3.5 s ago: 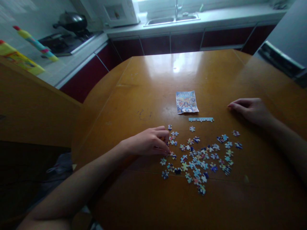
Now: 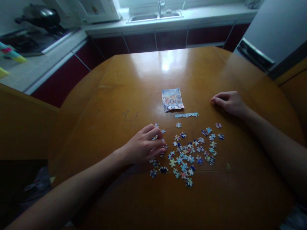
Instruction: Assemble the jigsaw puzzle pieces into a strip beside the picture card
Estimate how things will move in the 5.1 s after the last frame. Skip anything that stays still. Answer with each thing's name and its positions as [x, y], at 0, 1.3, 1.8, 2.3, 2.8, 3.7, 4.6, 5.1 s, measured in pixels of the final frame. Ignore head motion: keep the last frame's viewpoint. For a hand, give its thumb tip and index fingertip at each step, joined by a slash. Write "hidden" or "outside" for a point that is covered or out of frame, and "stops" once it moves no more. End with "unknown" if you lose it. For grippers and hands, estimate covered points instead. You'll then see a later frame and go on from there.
left hand: [163, 149]/[166, 147] [170, 167]/[179, 155] [169, 158]/[173, 151] [169, 155]/[178, 151] [181, 172]/[181, 169] [171, 145]/[171, 146] [178, 175]/[184, 174] [177, 175]/[184, 176]
right hand: [214, 100]/[211, 102] [196, 133]/[193, 139] [200, 136]/[196, 143] [202, 152]/[196, 160] [206, 137]/[201, 142] [220, 116]/[213, 119] [216, 118]/[210, 121] [215, 119]/[210, 121]

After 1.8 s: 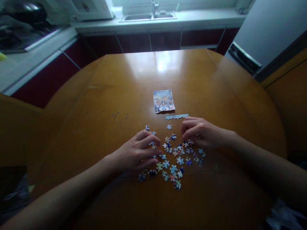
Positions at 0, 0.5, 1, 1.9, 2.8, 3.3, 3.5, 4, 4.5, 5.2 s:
left hand: [157, 161]/[162, 154] [158, 158]/[167, 153] [170, 175]/[170, 172] [160, 148]/[160, 149] [166, 179]/[172, 178] [166, 179]/[172, 179] [166, 179]/[174, 179] [164, 174]/[170, 175] [163, 159]/[170, 157] [161, 157]/[169, 156]
right hand: [189, 139]/[185, 145] [191, 154]/[185, 163] [195, 139]/[190, 144] [208, 118]/[202, 121] [205, 120]/[200, 122] [204, 121]/[200, 122] [204, 120]/[199, 122] [201, 117]/[200, 120] [199, 127]/[195, 128] [190, 133]/[192, 137]

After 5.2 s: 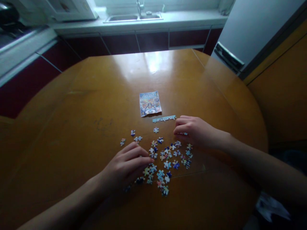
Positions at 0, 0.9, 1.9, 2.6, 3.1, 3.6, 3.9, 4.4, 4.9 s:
white and dark purple puzzle piece: [173, 147] [172, 146] [177, 126] [188, 122] stops
right hand: [176, 136]/[178, 140] [174, 147]/[174, 148] [179, 127]/[179, 128] [189, 122]/[187, 122] [196, 124]/[194, 125] [188, 128]/[186, 131] [193, 126]/[190, 128] [201, 132]/[201, 135] [192, 142]/[192, 145]

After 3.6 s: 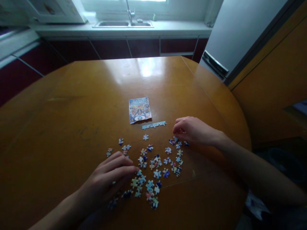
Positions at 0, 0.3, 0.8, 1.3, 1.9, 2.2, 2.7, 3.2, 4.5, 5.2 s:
left hand: [130, 173]/[139, 171] [130, 173]/[139, 171] [130, 174]/[139, 171] [130, 173]/[139, 172] [130, 174]/[140, 171] [130, 174]/[140, 172] [131, 175]/[140, 173] [130, 174]/[140, 174] [114, 151]/[118, 145] [113, 149]/[118, 147]
right hand: [178, 135]/[176, 137] [182, 132]/[180, 134] [190, 137]/[191, 140] [182, 149]/[182, 152] [182, 163]/[180, 167] [183, 161]/[181, 165] [181, 166]/[181, 169] [176, 164]/[177, 168] [175, 132]/[173, 137] [177, 124]/[175, 127]

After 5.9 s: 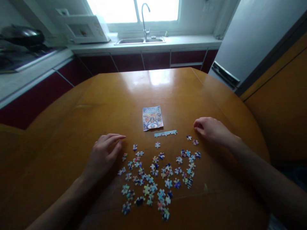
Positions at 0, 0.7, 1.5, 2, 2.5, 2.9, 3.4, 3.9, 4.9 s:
left hand: [122, 142]/[125, 139] [121, 139]/[124, 139] [123, 140]/[127, 140] [127, 145]/[129, 143] [131, 153]/[132, 151] [132, 152]/[134, 152] [140, 167]/[142, 165] [155, 201]/[157, 194] [160, 207]/[161, 204]
right hand: [197, 129]/[196, 130] [194, 130]/[196, 130] [194, 130]/[195, 130] [195, 130]/[196, 130] [194, 127]/[195, 128] [178, 150]/[177, 152] [179, 142]/[179, 143] [182, 137]/[181, 138] [190, 163]/[191, 168]

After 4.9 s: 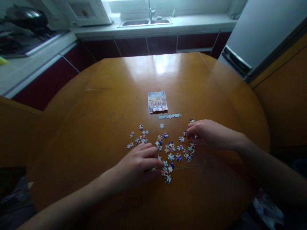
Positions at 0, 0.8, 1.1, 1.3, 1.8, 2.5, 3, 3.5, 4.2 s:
greenish multicolored puzzle piece: [168, 180] [168, 180] [167, 182] [170, 176] [161, 152] [163, 152] [161, 151] [160, 151] hidden
left hand: [162, 172]/[163, 170] [167, 183]/[169, 180] [167, 183]/[168, 182] [170, 176]/[167, 179] [163, 157]/[159, 148] [161, 158]/[161, 156] [158, 155]/[157, 152] [157, 154]/[157, 148] [149, 142]/[156, 135]
right hand: [190, 141]/[191, 145] [188, 123]/[190, 125] [192, 115]/[193, 118] [187, 120]/[188, 123] [162, 158]/[162, 153] [162, 153]/[164, 148] [163, 153]/[164, 149] [164, 154]/[163, 151] [175, 139]/[173, 139]

